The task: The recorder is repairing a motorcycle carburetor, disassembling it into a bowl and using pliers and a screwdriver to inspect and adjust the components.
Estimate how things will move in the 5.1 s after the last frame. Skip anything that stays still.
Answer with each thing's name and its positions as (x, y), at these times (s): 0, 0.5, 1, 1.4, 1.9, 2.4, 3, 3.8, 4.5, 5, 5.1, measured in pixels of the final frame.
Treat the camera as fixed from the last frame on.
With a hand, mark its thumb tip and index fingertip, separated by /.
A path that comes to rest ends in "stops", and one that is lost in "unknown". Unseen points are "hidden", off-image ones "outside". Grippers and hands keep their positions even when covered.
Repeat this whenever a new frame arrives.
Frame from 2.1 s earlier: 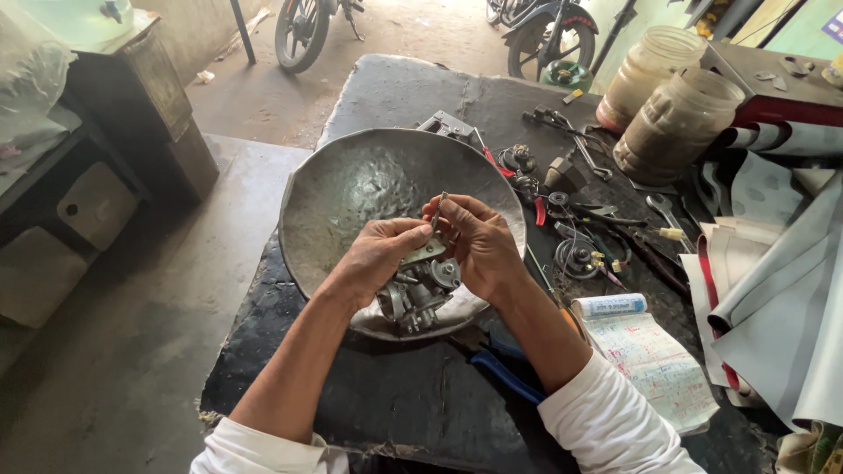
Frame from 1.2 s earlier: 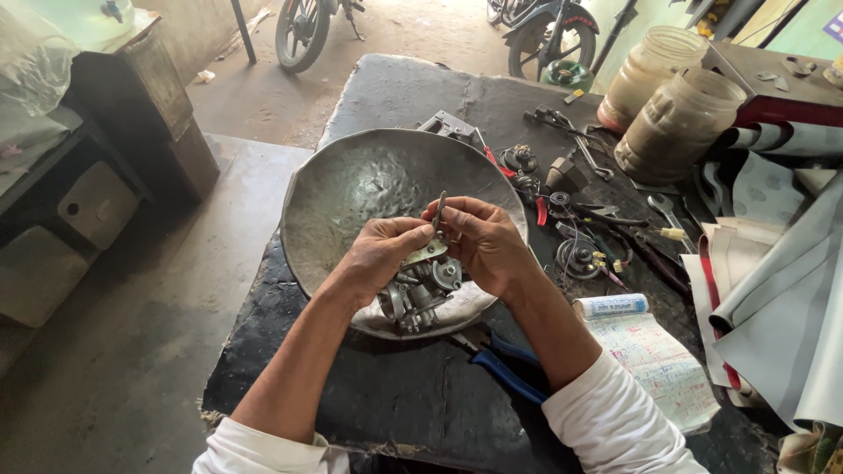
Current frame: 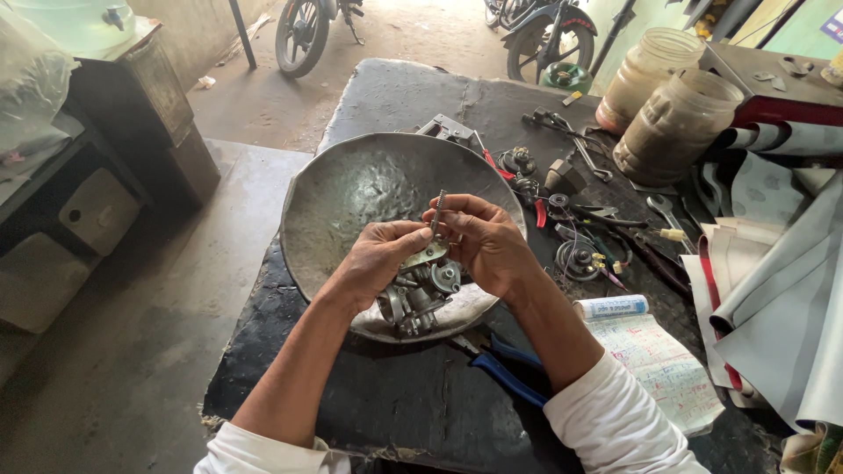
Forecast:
grey metal carburetor body: (419, 287) (420, 289) (419, 286) (416, 277) (377, 233) (386, 232) (400, 243) (391, 240) stops
left hand: (426, 233)/(437, 237) (429, 235)/(440, 238) (427, 233)/(439, 236) (415, 221)/(429, 231) (350, 193)/(365, 195) (352, 185)/(370, 189) (367, 189)/(389, 209) (349, 186)/(377, 196) (339, 176)/(392, 200) (340, 178)/(403, 201) (339, 180)/(405, 201)
right hand: (451, 211)/(441, 203) (457, 202)/(448, 205) (456, 205)/(445, 196) (459, 203)/(453, 202) (450, 241)/(448, 228) (438, 258)/(437, 252) (439, 235)/(433, 226) (431, 242)/(420, 219) (396, 267)/(418, 202) (432, 229)/(422, 211) (428, 235)/(422, 209)

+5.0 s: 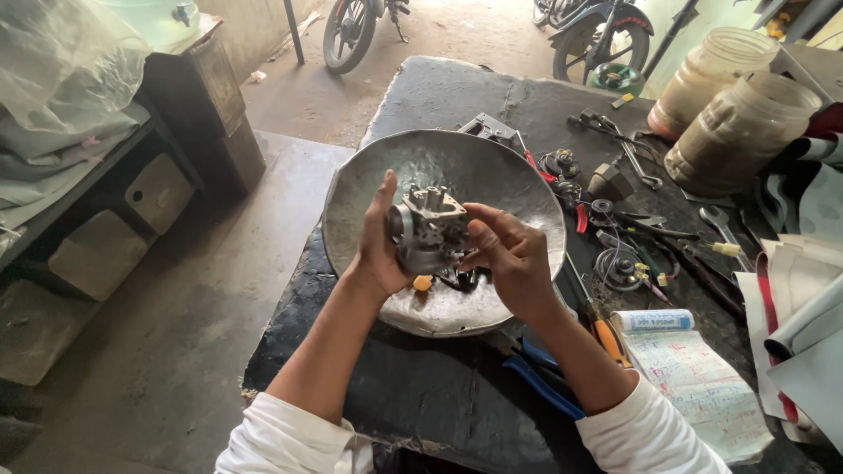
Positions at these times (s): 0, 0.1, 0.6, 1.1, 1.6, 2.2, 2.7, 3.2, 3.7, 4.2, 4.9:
grey metal carburetor body: (429, 230) (431, 230) (434, 229) (442, 231) (428, 225) (440, 225) (422, 229) (391, 212) (392, 218) (409, 217) (400, 205)
left hand: (386, 171)/(446, 197) (384, 173)/(447, 197) (385, 174)/(453, 203) (408, 181)/(441, 214) (389, 175)/(438, 191) (394, 186)/(443, 209) (397, 194)/(407, 196) (371, 181)/(375, 180) (362, 179)/(392, 175) (386, 177)/(396, 181) (340, 165)/(399, 164)
right hand: (473, 226)/(464, 208) (469, 232)/(464, 205) (478, 221)/(472, 210) (483, 219)/(480, 225) (474, 230)/(466, 217) (475, 231)/(470, 208) (464, 244)/(465, 219) (530, 231)/(546, 213) (536, 252)/(548, 237) (558, 256)/(563, 245) (575, 282)/(576, 281)

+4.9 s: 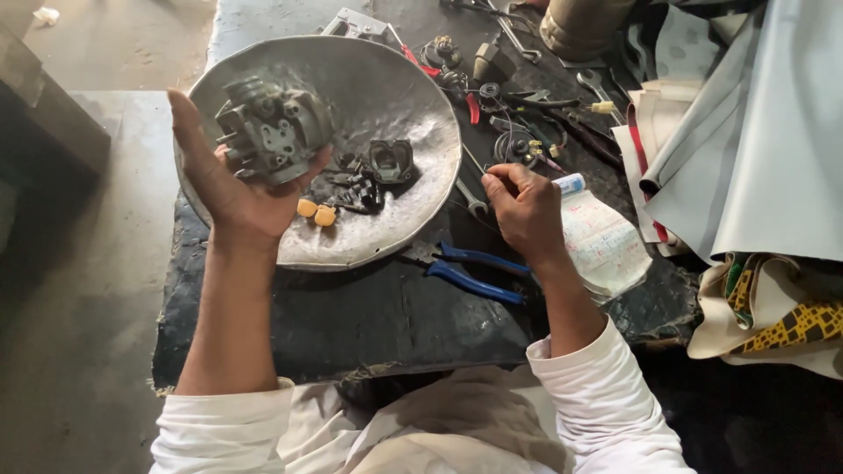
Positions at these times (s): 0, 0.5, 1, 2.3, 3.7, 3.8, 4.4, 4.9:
grey metal carburetor body: (273, 130) (270, 112) (300, 123) (324, 136) (336, 144) (334, 144) (328, 151) (323, 140)
blue-handled pliers: (453, 266) (433, 268) (465, 270) (395, 159) (418, 155) (410, 164) (418, 140) (406, 167)
left hand: (169, 90)/(255, 79) (298, 116)/(206, 59) (339, 143)/(271, 92) (355, 152)/(280, 96) (360, 175)/(315, 100) (356, 164)/(306, 98) (359, 177)/(323, 97) (349, 163)/(294, 93)
right hand: (487, 175)/(488, 174) (451, 299)/(448, 275) (491, 292)/(504, 279) (421, 215)/(417, 163) (454, 197)/(436, 146) (437, 211)/(431, 156) (467, 166)/(445, 127) (428, 219)/(428, 162)

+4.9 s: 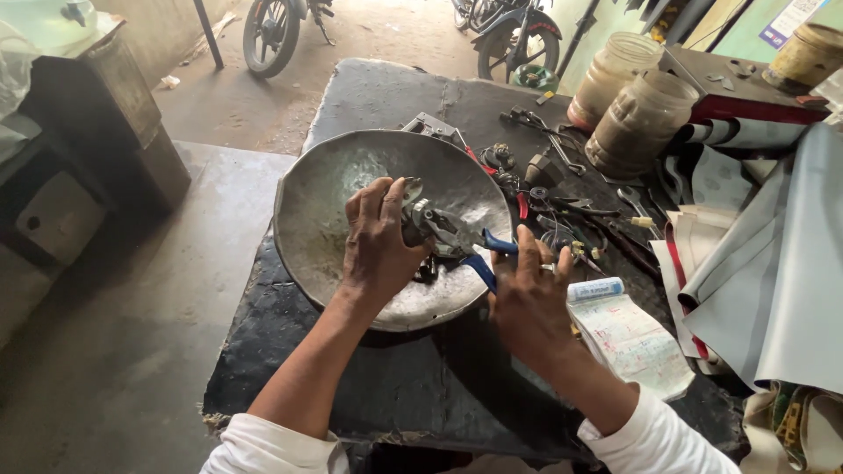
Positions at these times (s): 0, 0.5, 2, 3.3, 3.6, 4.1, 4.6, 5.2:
blue-handled pliers: (477, 250) (486, 240) (505, 343) (505, 334) stops
left hand: (429, 240)/(401, 181) (433, 254)/(421, 188) (421, 236)/(385, 173) (415, 240)/(409, 206) stops
right hand: (487, 299)/(496, 249) (525, 265)/(511, 229) (527, 354)/(531, 334) (427, 217)/(425, 209) (424, 217)/(424, 210) (426, 220)/(415, 211) (424, 216)/(423, 211) (452, 203)/(446, 198)

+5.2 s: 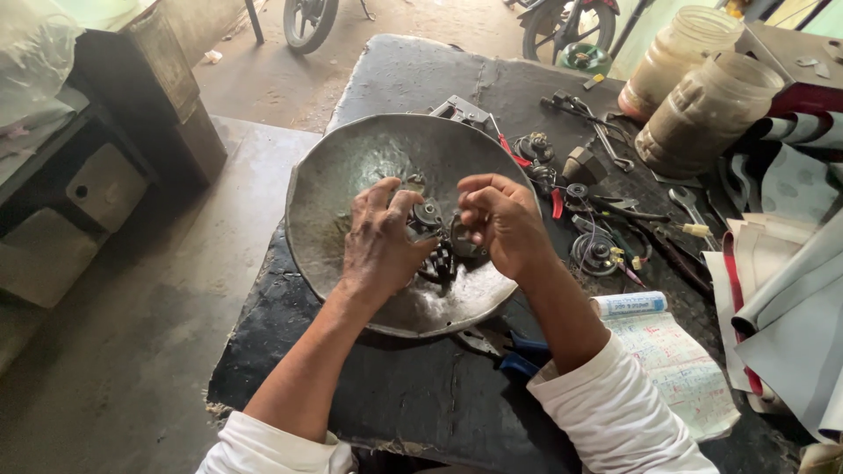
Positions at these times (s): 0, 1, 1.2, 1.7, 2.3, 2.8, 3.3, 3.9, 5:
grey metal carburetor body: (419, 217) (424, 217) (424, 216) (421, 214) (412, 208) (407, 202) (388, 198) (406, 205) (424, 219)
left hand: (433, 245)/(418, 197) (425, 237)/(422, 185) (426, 239)/(423, 185) (429, 239)/(418, 188) (434, 234)/(406, 187) (431, 227)/(399, 185) (414, 218)/(380, 181) (426, 228)/(401, 176) (421, 242)/(422, 180)
right hand: (470, 197)/(463, 191) (439, 218)/(445, 213) (438, 217)/(445, 213) (462, 199)/(462, 197) (491, 181)/(471, 186) (490, 198)/(465, 187) (466, 229)/(448, 216) (435, 214)/(436, 191) (418, 219)/(429, 209)

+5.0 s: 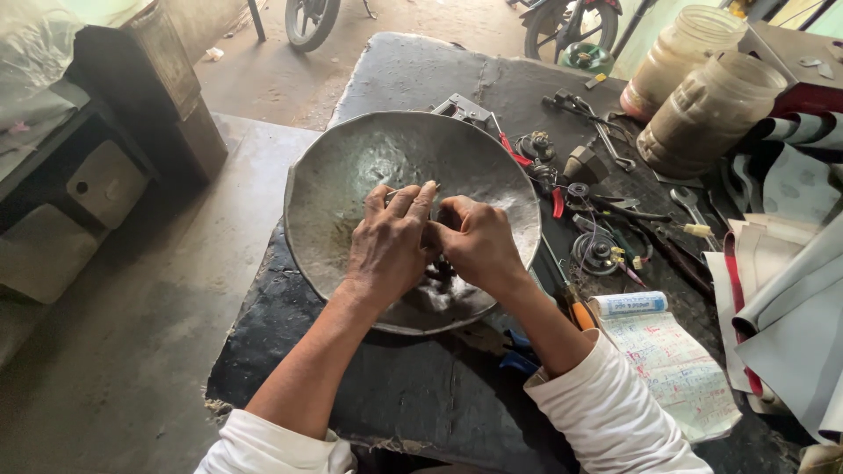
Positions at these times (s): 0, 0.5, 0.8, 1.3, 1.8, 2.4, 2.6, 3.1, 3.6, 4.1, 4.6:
grey metal carburetor body: (429, 221) (431, 218) (431, 218) (431, 226) (432, 219) (432, 219) (433, 221) (429, 220) (410, 187) (381, 188) (388, 199)
left hand: (427, 243)/(429, 182) (428, 246)/(429, 180) (424, 244)/(429, 180) (431, 249)/(436, 197) (432, 241)/(431, 205) (427, 243)/(431, 203) (427, 243)/(430, 205) (434, 241)/(423, 176) (406, 192)/(360, 140) (397, 186)/(370, 147) (391, 178)/(394, 173)
right hand: (424, 221)/(435, 211) (423, 221)/(436, 210) (424, 222)/(438, 208) (430, 223)/(435, 210) (423, 223)/(436, 206) (425, 224)/(436, 206) (429, 222)/(439, 203) (431, 236)/(433, 198) (452, 202)/(446, 185) (404, 228)/(412, 195) (403, 242)/(413, 202)

